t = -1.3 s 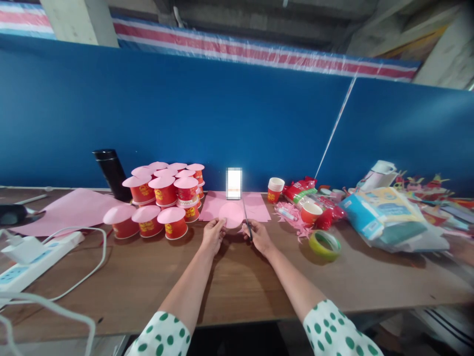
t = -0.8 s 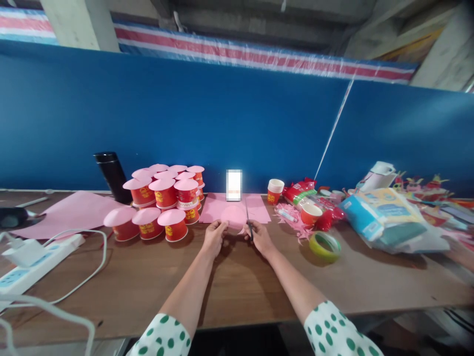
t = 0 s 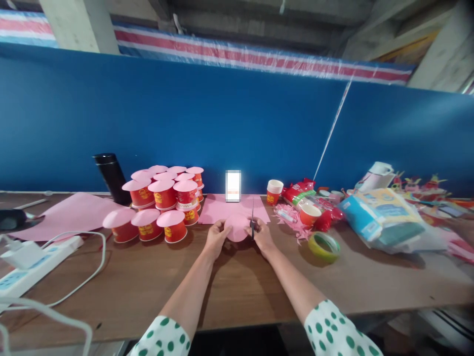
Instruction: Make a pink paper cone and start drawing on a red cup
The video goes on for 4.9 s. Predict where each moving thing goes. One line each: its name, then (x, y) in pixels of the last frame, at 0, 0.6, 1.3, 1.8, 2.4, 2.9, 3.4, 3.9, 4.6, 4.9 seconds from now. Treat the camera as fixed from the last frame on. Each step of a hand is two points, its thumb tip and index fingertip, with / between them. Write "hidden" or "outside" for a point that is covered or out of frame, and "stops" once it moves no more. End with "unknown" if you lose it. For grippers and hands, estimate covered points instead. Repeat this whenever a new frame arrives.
pink paper circle: (237, 227) (236, 231) (235, 227) (231, 224) stops
black-handled scissors: (253, 223) (249, 225) (248, 226) (248, 225) (246, 228) stops
right hand: (244, 228)/(248, 218) (242, 232)/(244, 223) (241, 233)/(244, 225) (242, 230)/(242, 224) (240, 231)/(239, 229) stops

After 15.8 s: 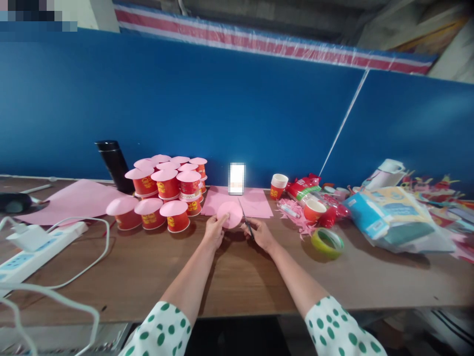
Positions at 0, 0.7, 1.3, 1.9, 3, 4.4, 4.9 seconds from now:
left hand: (230, 213)/(228, 215) (231, 213)/(228, 216) (230, 213)/(228, 214) (227, 212)/(224, 212) (230, 206)/(229, 204) (241, 215)/(242, 219) (237, 212)/(242, 217)
right hand: (242, 225)/(239, 221) (242, 225)/(241, 226) (242, 225)/(240, 221) (247, 223)/(253, 219) (245, 222)/(249, 216) (247, 227)/(248, 228) (242, 234)/(241, 231)

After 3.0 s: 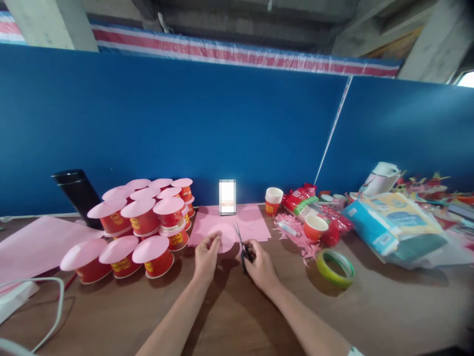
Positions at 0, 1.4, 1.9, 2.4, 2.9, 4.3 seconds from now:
pink paper circle: (222, 237) (227, 254) (229, 254) (227, 251) (232, 253) (224, 238)
black-handled scissors: (243, 249) (238, 252) (231, 257) (232, 252) (255, 236) (256, 279)
left hand: (221, 237)/(220, 232) (233, 249)/(236, 251) (229, 244)/(236, 247) (226, 241)/(232, 241) (231, 248)/(228, 236) (219, 240)/(217, 236)
right hand: (240, 255)/(243, 246) (243, 261)/(243, 262) (237, 270)/(235, 266) (238, 265)/(235, 250) (260, 245)/(258, 233) (258, 291)/(257, 279)

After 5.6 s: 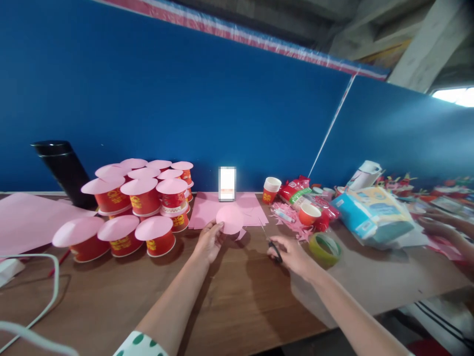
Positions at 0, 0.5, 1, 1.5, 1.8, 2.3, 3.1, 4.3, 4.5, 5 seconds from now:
pink paper circle: (230, 220) (232, 222) (237, 226) (236, 226) (236, 225) (236, 225) (234, 225) (237, 228) (242, 239) (241, 251)
black-handled scissors: (272, 246) (253, 250) (251, 247) (251, 247) (251, 246) (251, 246) (251, 248) (273, 247) stops
left hand: (224, 223)/(222, 219) (227, 224)/(224, 221) (232, 226)/(228, 219) (233, 226)/(226, 216) (233, 226)/(226, 217) (233, 226)/(226, 217) (231, 226)/(227, 218) (233, 228)/(230, 220) (240, 238)/(237, 227) (234, 242)/(240, 233)
right hand: (268, 249)/(266, 242) (250, 259)/(248, 251) (250, 256)/(248, 250) (248, 256)/(248, 250) (248, 255)/(247, 251) (251, 258)/(247, 250) (251, 258)/(249, 251) (280, 238)/(275, 234) (282, 220)/(280, 217) (286, 215)/(282, 215)

